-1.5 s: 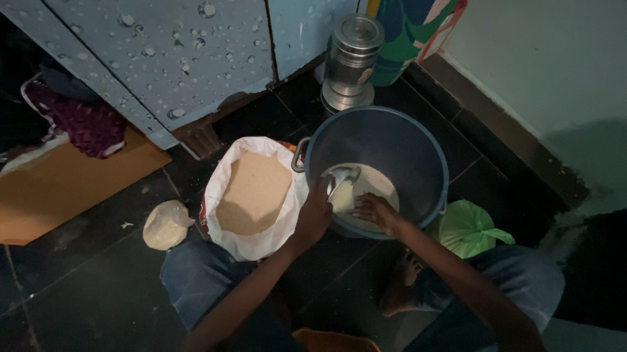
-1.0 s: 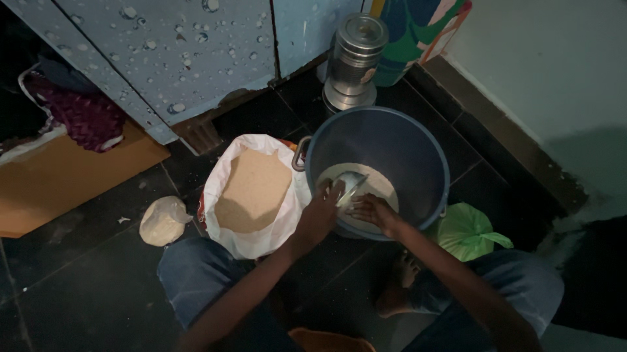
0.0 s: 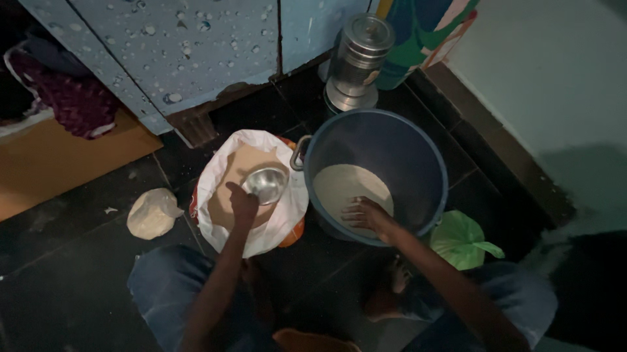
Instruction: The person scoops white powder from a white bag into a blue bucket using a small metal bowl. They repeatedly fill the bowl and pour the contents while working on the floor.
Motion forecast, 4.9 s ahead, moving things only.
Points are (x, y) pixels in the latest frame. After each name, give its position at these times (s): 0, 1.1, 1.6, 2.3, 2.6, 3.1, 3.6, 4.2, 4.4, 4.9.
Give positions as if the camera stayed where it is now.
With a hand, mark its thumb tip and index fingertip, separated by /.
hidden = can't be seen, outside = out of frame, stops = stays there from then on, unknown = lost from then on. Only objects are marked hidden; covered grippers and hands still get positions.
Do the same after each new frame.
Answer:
small metal bowl: (264, 186) (271, 189) (261, 201) (271, 189) (267, 195) (260, 178) (292, 166) (325, 169) stops
left hand: (250, 189)/(228, 174) (270, 193)/(263, 195) (269, 200)/(267, 183) (273, 192)/(265, 184) (257, 196)/(252, 181) (243, 189)/(233, 176) (275, 180)/(264, 157) (316, 186)/(299, 152) (316, 188)/(300, 155) (316, 187)/(304, 162)
right hand: (357, 198)/(348, 201) (353, 205)/(347, 205) (353, 205)/(349, 204) (353, 206)/(349, 206) (353, 205)/(349, 206) (354, 205)/(350, 207) (353, 212)/(351, 207) (354, 205)/(348, 204) (355, 196)/(347, 203) (407, 183)/(404, 176)

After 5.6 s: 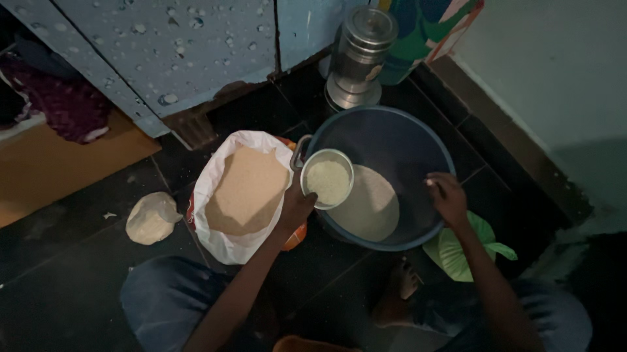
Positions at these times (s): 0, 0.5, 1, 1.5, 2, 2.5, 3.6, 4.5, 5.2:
small metal bowl: (327, 179) (328, 178) (330, 177) (333, 179) (339, 182) (349, 185) (255, 203) (256, 176) (313, 156)
left hand: (314, 194)/(312, 166) (316, 191)/(310, 166) (316, 192)/(310, 168) (316, 195)/(309, 166) (323, 192)/(317, 165) (330, 206)/(330, 184) (255, 211)/(253, 196) (235, 185)/(233, 170) (294, 168)/(292, 142)
right hand: (430, 182)/(429, 179) (428, 183)/(425, 178) (392, 224)/(395, 208) (386, 231)/(385, 216) (385, 232)/(384, 220) (384, 232)/(382, 221) (387, 231)/(383, 221) (391, 229)/(388, 223) (388, 229)/(385, 226)

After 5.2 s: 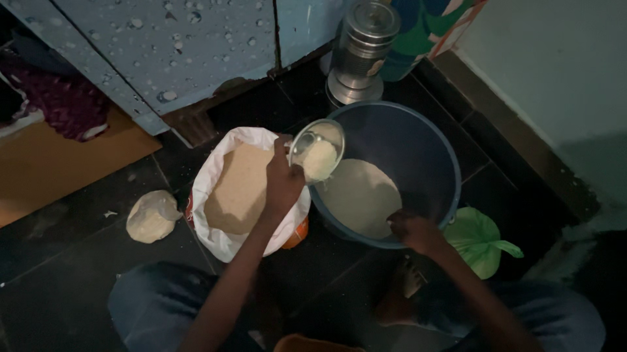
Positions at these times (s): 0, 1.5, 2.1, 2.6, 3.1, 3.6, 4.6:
small metal bowl: (316, 152) (258, 217) (272, 194) (252, 179) (306, 161) (334, 165) (349, 164)
left hand: (297, 164)/(295, 137) (261, 212)/(247, 197) (263, 194)/(260, 193) (243, 194)/(242, 183) (293, 175)/(285, 159) (314, 180)/(311, 162) (329, 178)/(329, 155)

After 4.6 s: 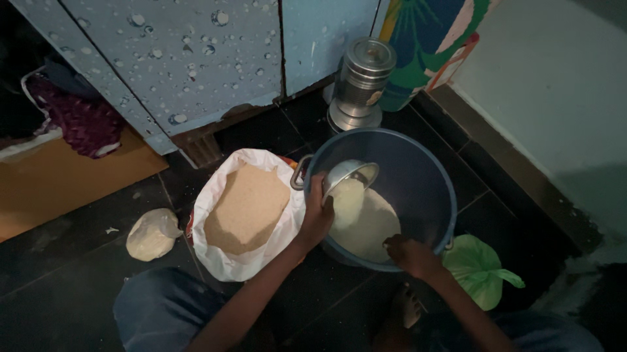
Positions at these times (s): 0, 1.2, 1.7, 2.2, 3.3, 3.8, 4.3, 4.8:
small metal bowl: (349, 183) (264, 164) (270, 188) (275, 206) (319, 178) (346, 196) (354, 203) (354, 204)
left hand: (329, 195)/(330, 174) (251, 174)/(248, 158) (274, 228)/(262, 225) (269, 221)/(269, 205) (310, 195)/(296, 167) (329, 210)/(328, 183) (340, 209)/(341, 189) (338, 217)/(339, 193)

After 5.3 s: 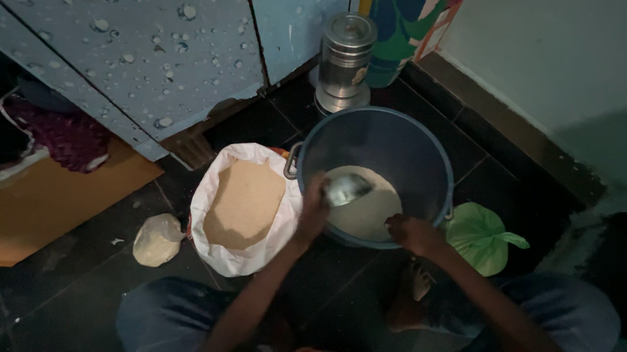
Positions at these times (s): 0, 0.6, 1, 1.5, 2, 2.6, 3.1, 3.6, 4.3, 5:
small metal bowl: (346, 189) (251, 211) (264, 220) (264, 213) (249, 196) (296, 157) (341, 188) (343, 193) (347, 189) (350, 191)
left hand: (329, 194)/(334, 175) (246, 211)/(243, 191) (269, 217)/(265, 205) (250, 205)/(254, 193) (231, 202)/(230, 194) (277, 167)/(271, 139) (321, 194)/(326, 168) (321, 196)/(325, 178) (326, 200)/(329, 179) (331, 203)/(333, 180)

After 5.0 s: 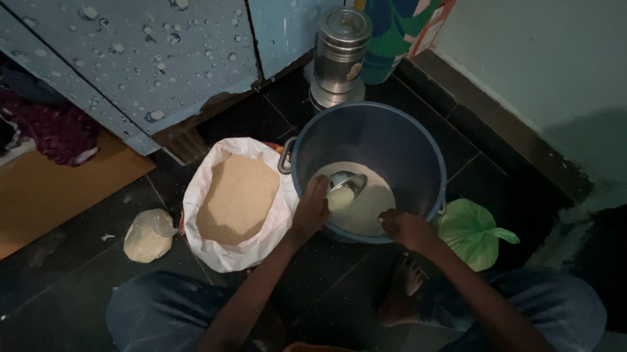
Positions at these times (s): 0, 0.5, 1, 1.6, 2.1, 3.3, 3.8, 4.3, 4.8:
small metal bowl: (344, 187) (349, 192) (345, 188) (334, 178) (262, 164) (240, 187) (268, 205) stops
left hand: (324, 200)/(327, 176) (333, 203)/(343, 188) (325, 201)/(335, 182) (315, 179)/(315, 184) (241, 169)/(248, 159) (233, 184)/(231, 169) (271, 207)/(265, 200) (266, 209)/(264, 199) (270, 213)/(263, 203)

